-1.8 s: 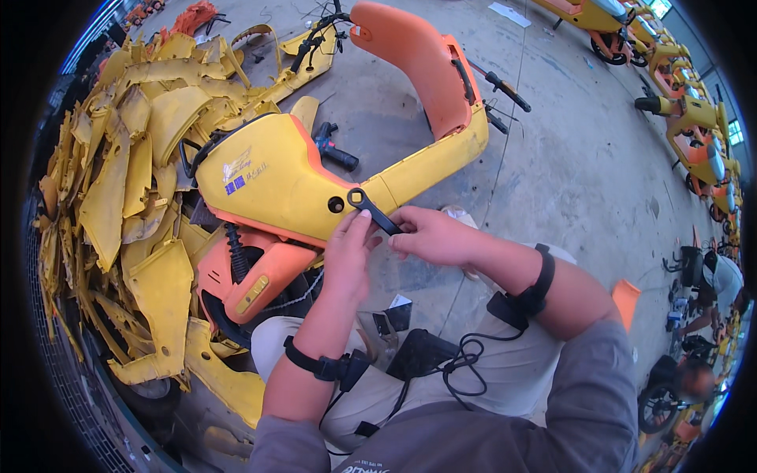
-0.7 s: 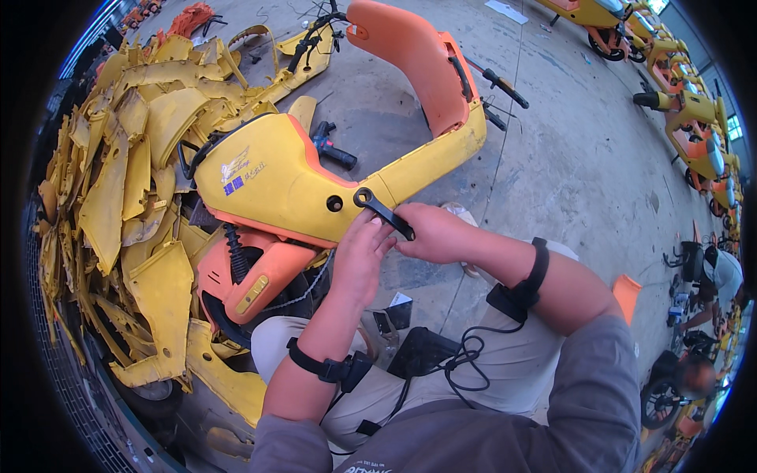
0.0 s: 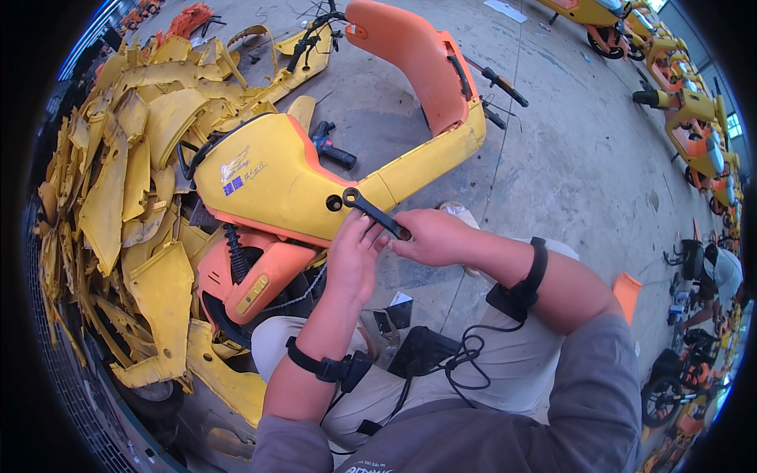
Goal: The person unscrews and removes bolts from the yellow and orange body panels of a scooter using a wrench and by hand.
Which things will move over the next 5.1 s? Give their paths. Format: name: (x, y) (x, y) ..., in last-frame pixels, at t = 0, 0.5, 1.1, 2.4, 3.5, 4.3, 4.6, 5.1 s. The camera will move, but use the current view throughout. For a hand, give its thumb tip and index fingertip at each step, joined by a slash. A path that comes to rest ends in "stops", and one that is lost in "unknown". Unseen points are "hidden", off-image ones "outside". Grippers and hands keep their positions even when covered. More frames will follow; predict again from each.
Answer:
black wrench-like crank arm: (378, 215) (378, 216) (376, 203) (381, 208) (378, 219) (363, 216) (362, 222) (353, 227)
left hand: (362, 219)/(371, 202) (360, 219)/(368, 201) (384, 219)/(385, 200) (377, 224)/(381, 199) (369, 213)/(378, 212) (353, 211)/(363, 204) (359, 211)/(366, 205) (347, 212)/(359, 208)
right hand: (393, 247)/(403, 233) (396, 248)/(411, 241) (385, 244)/(391, 239) (383, 241)/(380, 246) (395, 242)/(392, 226) (382, 246)/(383, 234) (385, 249)/(385, 234) (384, 242)/(390, 237)

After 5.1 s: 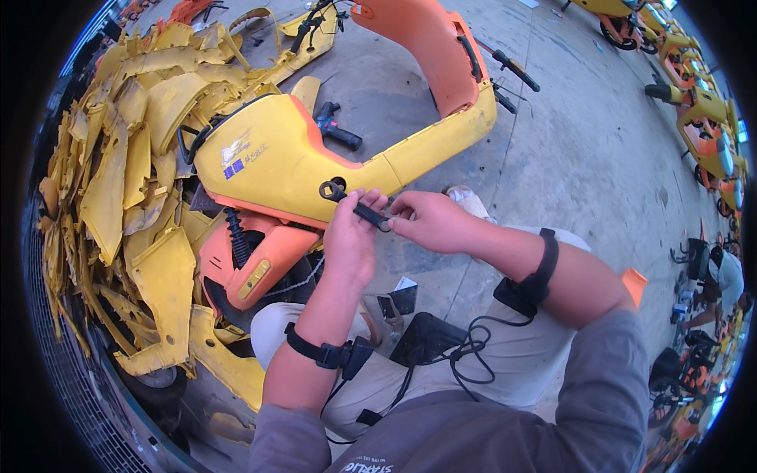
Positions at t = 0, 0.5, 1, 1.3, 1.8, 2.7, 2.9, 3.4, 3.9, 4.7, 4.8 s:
black wrench-like crank arm: (358, 209) (362, 215) (365, 209) (369, 196) (346, 200) (363, 187) (360, 187) (361, 205) (376, 208) (368, 219) (369, 220)
left hand: (353, 194)/(365, 190) (347, 192)/(358, 196) (370, 206)/(388, 208) (382, 201)/(399, 202) (376, 194)/(397, 195) (375, 193)/(379, 188) (376, 195)/(376, 192) (363, 195)/(382, 195) (382, 197)/(385, 200) (370, 201)/(373, 208) (371, 202)/(375, 209)
right hand: (392, 225)/(397, 220) (402, 243)/(411, 243) (410, 246)/(406, 239) (404, 227)/(415, 211) (360, 221)/(362, 221) (386, 232)/(382, 215) (397, 233)/(395, 220) (395, 235)/(391, 230) (401, 229)/(402, 228) (393, 230)/(395, 230) (395, 229)/(396, 231)

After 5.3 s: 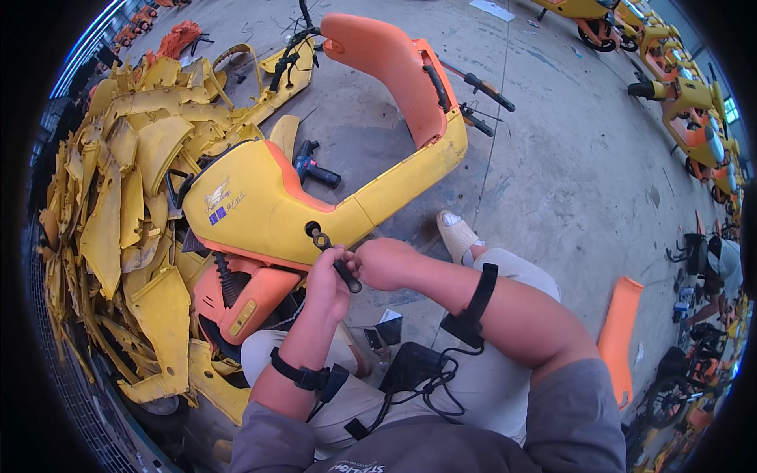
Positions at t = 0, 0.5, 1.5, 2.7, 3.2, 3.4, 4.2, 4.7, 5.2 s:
left hand: (340, 249)/(345, 251) (336, 250)/(340, 248) (332, 246)/(337, 246) (351, 253)/(352, 249) stops

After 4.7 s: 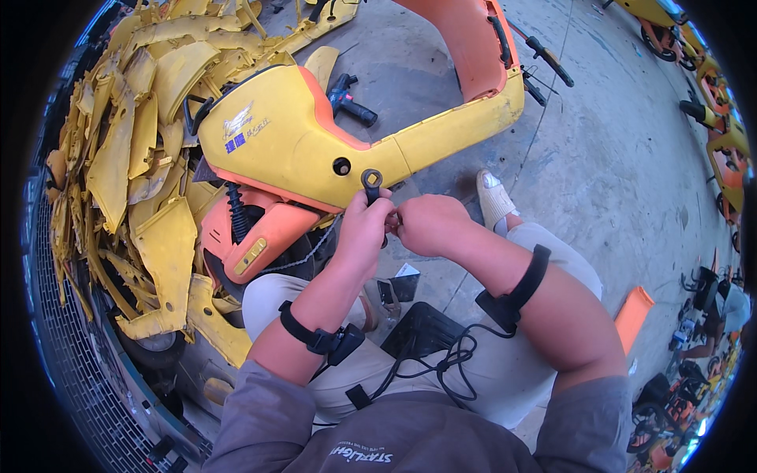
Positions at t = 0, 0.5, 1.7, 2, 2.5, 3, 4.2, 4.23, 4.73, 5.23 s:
black wrench-like crank arm: (376, 207) (376, 207) (361, 207) (374, 204) (369, 211) (374, 218) (366, 167) (346, 164) (345, 158) (383, 179)
left hand: (389, 203)/(389, 196) (388, 205)/(388, 196) (366, 192)/(369, 187) (378, 191)/(383, 187) (375, 197)/(379, 195) (379, 205)/(383, 202) (381, 162)/(375, 150) (366, 161)/(362, 151) (355, 155)/(351, 145) (396, 175)/(395, 166)
right hand: (408, 232)/(413, 232) (409, 231)/(415, 232) (403, 237)/(411, 225) (381, 298)/(384, 279) (364, 308)/(371, 287) (376, 304)/(388, 287) (388, 242)/(383, 239) (381, 240)/(376, 237) (382, 241)/(377, 237) (374, 242)/(373, 232)

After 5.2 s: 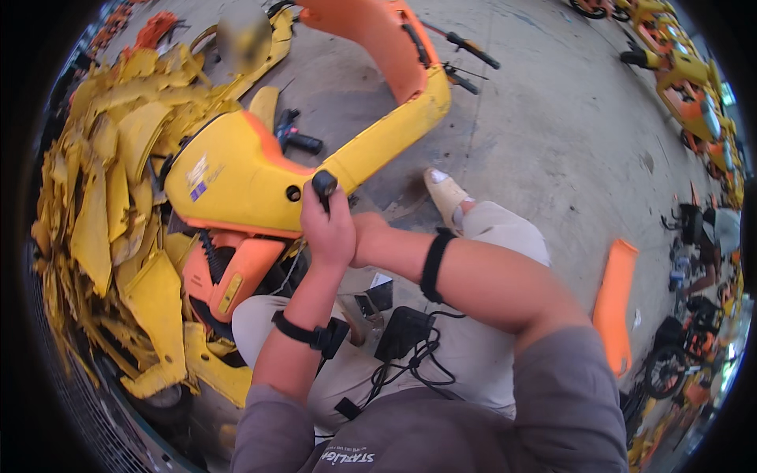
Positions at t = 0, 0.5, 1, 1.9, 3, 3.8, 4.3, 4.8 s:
black wrench-like crank arm: (325, 195) (299, 188) (331, 191) (313, 212) (319, 206) (352, 198) (387, 190) (340, 190)
left hand: (335, 189)/(333, 181) (305, 179)/(305, 179) (340, 189)/(329, 182) (314, 204)/(314, 189) (321, 223)/(319, 184) (342, 217)/(349, 200) (394, 229)/(400, 218) (409, 226)/(413, 215)
right hand: (335, 255)/(334, 247) (349, 247)/(355, 245) (353, 239)/(357, 235) (344, 156)/(344, 164) (326, 212)/(320, 201) (360, 207)/(365, 201) (392, 194)/(396, 189) (334, 200)/(342, 190)

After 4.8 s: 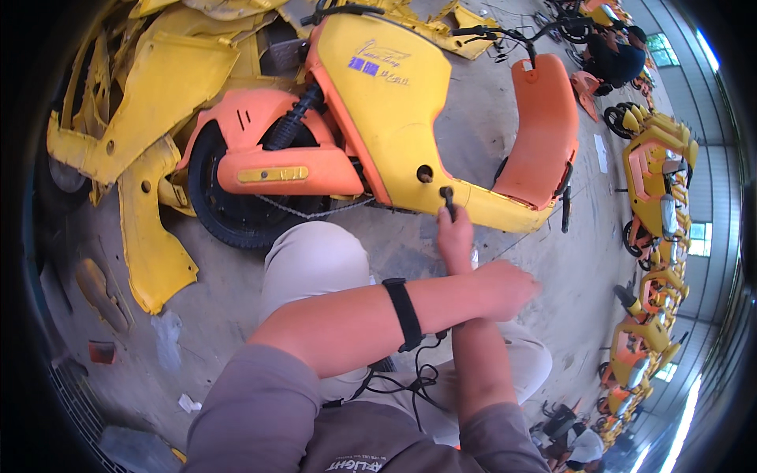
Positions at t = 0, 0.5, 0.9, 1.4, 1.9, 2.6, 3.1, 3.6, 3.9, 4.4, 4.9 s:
black wrench-like crank arm: (451, 208) (449, 196) (481, 206) (456, 198) (434, 195) (397, 253) (412, 256) (507, 219) (544, 234) (580, 239) (625, 268)
left hand: (513, 297)/(517, 292) (519, 298)/(528, 289) (517, 307)/(523, 300) (512, 308)/(512, 303) (504, 310)/(505, 305) (515, 309)/(523, 303) (514, 304)/(518, 299) (517, 297)/(526, 294) (480, 281)/(490, 267) (444, 263)/(451, 244) (446, 272)/(453, 252)
right hand: (441, 209)/(447, 208) (442, 200)/(451, 194) (457, 196)/(464, 198) (448, 190)/(447, 195) (434, 202)/(433, 208) (404, 253)/(409, 264) (423, 234)/(426, 244) (514, 214)/(504, 230) (548, 226)/(539, 232) (572, 231)/(566, 227) (623, 258)/(615, 249)

